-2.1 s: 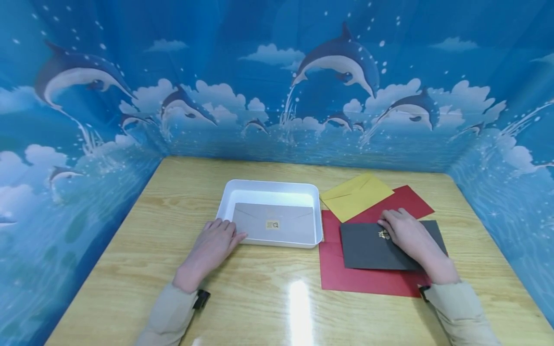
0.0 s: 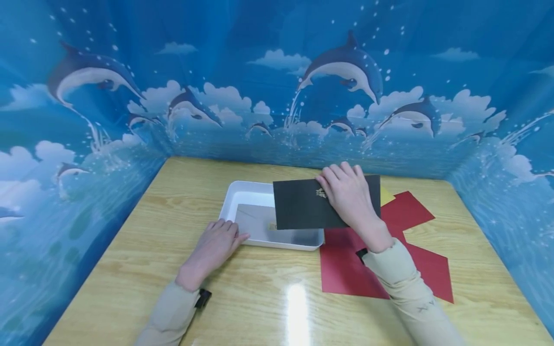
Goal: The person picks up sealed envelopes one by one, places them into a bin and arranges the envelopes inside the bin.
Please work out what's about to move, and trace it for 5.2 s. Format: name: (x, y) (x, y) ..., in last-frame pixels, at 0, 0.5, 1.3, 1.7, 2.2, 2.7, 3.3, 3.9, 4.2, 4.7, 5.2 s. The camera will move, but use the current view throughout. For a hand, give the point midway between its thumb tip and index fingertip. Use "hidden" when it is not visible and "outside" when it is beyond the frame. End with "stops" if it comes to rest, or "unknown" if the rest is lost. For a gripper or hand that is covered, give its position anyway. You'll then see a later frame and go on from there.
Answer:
black envelope with gold emblem: (327, 203) (288, 201) (275, 222) stops
red envelope: (365, 271) (365, 271) (365, 271) (365, 271) (365, 271) (365, 271) (371, 269) (371, 266) (371, 252) (382, 249) (389, 237)
right hand: (319, 179) (285, 180) (278, 205) (280, 212) (314, 205) (352, 225) (356, 258) (360, 252) (360, 236) (361, 228) (372, 214)

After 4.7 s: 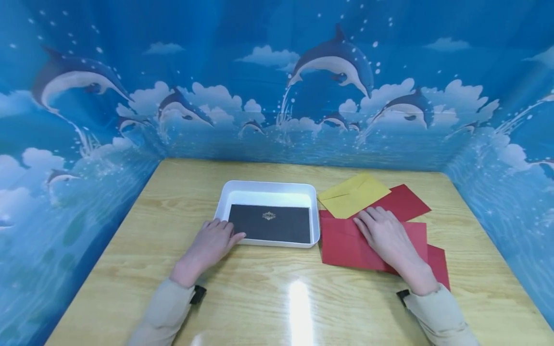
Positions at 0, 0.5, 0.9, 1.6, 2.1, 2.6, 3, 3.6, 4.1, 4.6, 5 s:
red envelope: (374, 245) (382, 232) (349, 207) (275, 198) (272, 219) (269, 224) stops
red envelope: (434, 261) (434, 261) (434, 261) (434, 261) (434, 261) (434, 261) (434, 261) (434, 261) (434, 261) (389, 255) (390, 255)
right hand: (356, 224) (366, 210) (339, 184) (274, 181) (268, 201) (272, 209) (281, 208) (348, 205) (388, 223) (395, 242) (395, 244)

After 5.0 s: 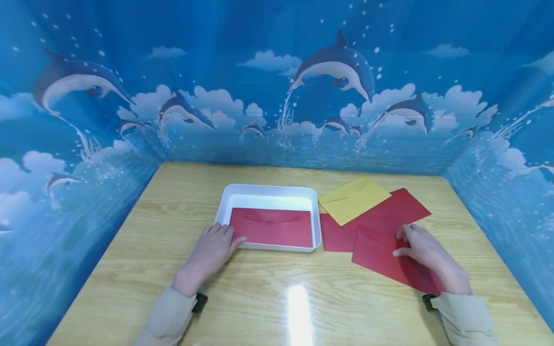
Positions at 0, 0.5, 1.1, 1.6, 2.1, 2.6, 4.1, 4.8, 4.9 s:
red envelope: (398, 259) (395, 257) (390, 245) (396, 239) (378, 221) (321, 200) (272, 227) stops
right hand: (396, 248) (393, 241) (384, 224) (388, 217) (368, 196) (317, 178) (282, 210) (350, 208) (356, 216)

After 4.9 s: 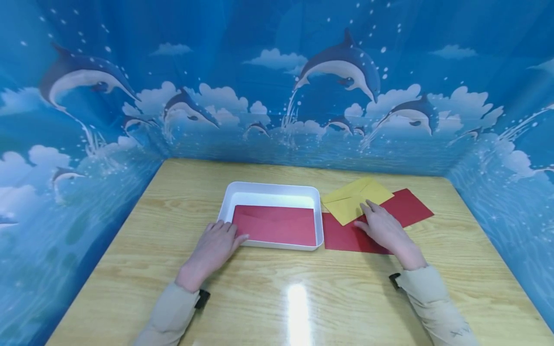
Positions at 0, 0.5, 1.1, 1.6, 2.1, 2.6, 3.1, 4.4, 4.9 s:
red envelope: (365, 234) (369, 237) (376, 253) (375, 253) (375, 255) (374, 247) (381, 241) (282, 201) (276, 219)
red envelope: (396, 211) (397, 215) (404, 228) stops
right hand: (358, 216) (365, 231) (372, 246) (362, 243) (363, 243) (363, 228) (367, 219) (288, 187) (279, 203)

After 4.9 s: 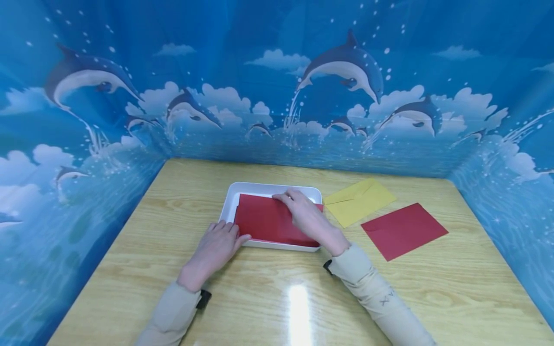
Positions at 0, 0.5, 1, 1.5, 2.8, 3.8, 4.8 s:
red envelope: (404, 230) (404, 230) (404, 230) (404, 230) (402, 249) (393, 242) (393, 227)
right hand: (281, 204) (282, 212) (305, 210) (366, 201) (391, 236) (382, 220) (376, 202)

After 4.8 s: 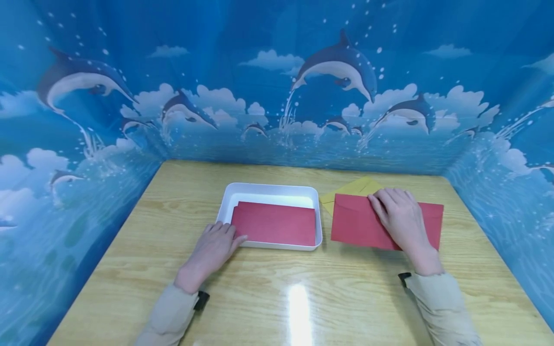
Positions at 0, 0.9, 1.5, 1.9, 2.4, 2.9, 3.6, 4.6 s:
red envelope: (387, 224) (301, 203) (278, 211) (275, 221) stops
yellow envelope: (357, 190) (357, 190) (357, 190) (357, 190) (357, 190) (355, 201) (360, 207) (371, 233)
right hand: (371, 200) (296, 182) (274, 197) (279, 206) (292, 202) (343, 195) (347, 210) (353, 233)

